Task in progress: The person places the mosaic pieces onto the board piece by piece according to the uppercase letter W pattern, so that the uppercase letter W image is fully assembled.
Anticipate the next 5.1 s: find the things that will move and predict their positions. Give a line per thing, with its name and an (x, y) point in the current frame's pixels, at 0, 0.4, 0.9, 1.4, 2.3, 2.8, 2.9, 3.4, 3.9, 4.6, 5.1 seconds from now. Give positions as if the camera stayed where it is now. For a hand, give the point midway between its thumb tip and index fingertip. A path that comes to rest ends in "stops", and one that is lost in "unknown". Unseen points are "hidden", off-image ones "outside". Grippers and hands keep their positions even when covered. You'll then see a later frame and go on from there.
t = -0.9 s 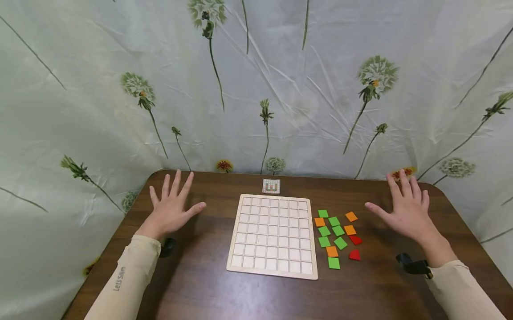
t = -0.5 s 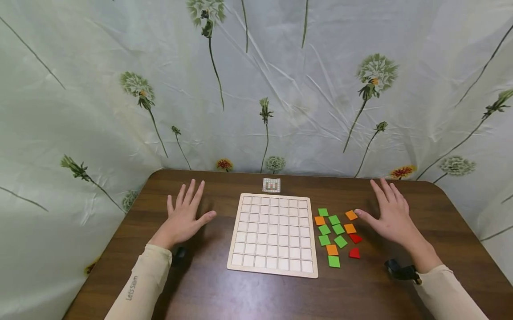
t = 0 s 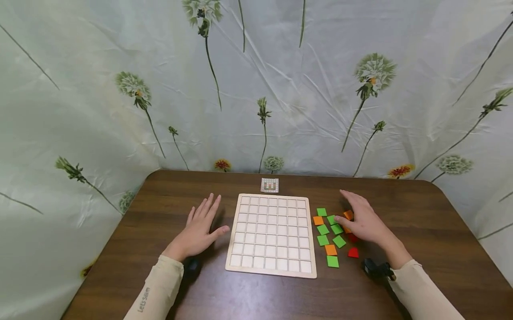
green square tile: (321, 212) (321, 212) (321, 212) (321, 212) (316, 210) (306, 212) (305, 212) (299, 215) (295, 219) stops
left hand: (221, 212) (233, 224) (237, 238) (236, 244) stops
right hand: (337, 205) (326, 210) (322, 212) (321, 214) (315, 211) (305, 214) (304, 214) (298, 218) (293, 221) stops

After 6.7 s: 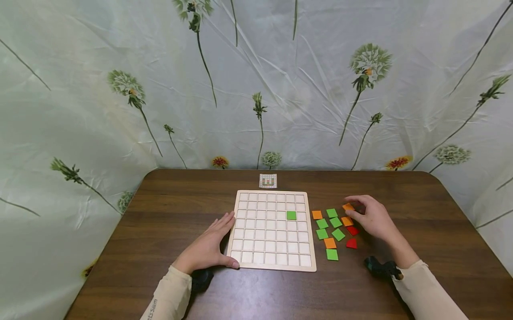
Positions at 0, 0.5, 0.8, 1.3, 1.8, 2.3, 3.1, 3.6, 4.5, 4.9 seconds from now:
orange square tile: (348, 207) (348, 207) (349, 208) (348, 208) (346, 207) (338, 208) (318, 213) (307, 217) (296, 222) (293, 224)
right hand: (345, 207) (347, 209) (348, 209) (349, 209) (348, 210) (339, 211) (320, 216) (308, 220) (295, 225) (293, 226)

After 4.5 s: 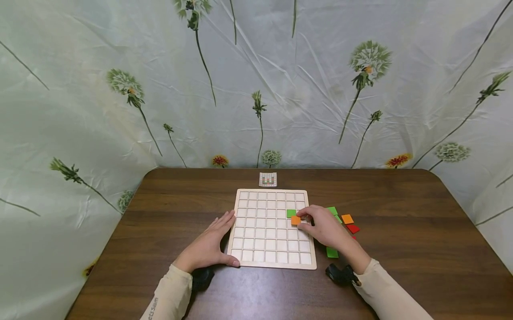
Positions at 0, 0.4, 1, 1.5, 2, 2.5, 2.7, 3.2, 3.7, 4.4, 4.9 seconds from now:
right hand: (295, 223) (294, 224) (292, 225) (293, 225) (303, 224) (322, 222) (327, 220) (333, 211) stops

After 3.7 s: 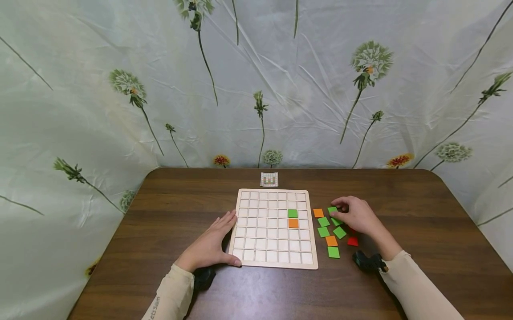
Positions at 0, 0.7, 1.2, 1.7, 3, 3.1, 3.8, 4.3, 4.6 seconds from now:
green square tile: (333, 211) (333, 208) (333, 209) (333, 209) (310, 218) (309, 220) (300, 227) (297, 232) (295, 233)
right hand: (331, 211) (330, 209) (331, 210) (331, 212) (310, 222) (307, 223) (299, 230) (296, 234) (294, 236)

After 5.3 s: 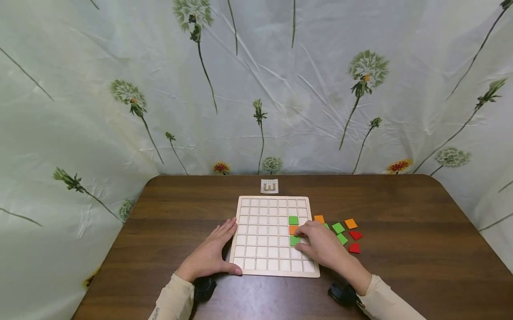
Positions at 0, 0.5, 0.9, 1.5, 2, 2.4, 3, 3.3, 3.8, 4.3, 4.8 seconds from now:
right hand: (293, 244) (298, 241) (313, 235) (341, 232) (350, 234) (353, 237) stops

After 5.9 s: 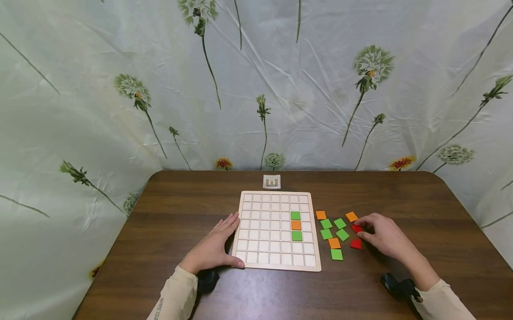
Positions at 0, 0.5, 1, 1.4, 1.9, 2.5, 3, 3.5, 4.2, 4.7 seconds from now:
red quarter-circle tile: (357, 228) (357, 228) (354, 226) (342, 227) (324, 231) (304, 239) (300, 247) stops
right hand: (356, 233) (355, 233) (353, 232) (341, 230) (320, 234) (303, 243) (296, 251) (299, 249) (298, 247) (308, 243)

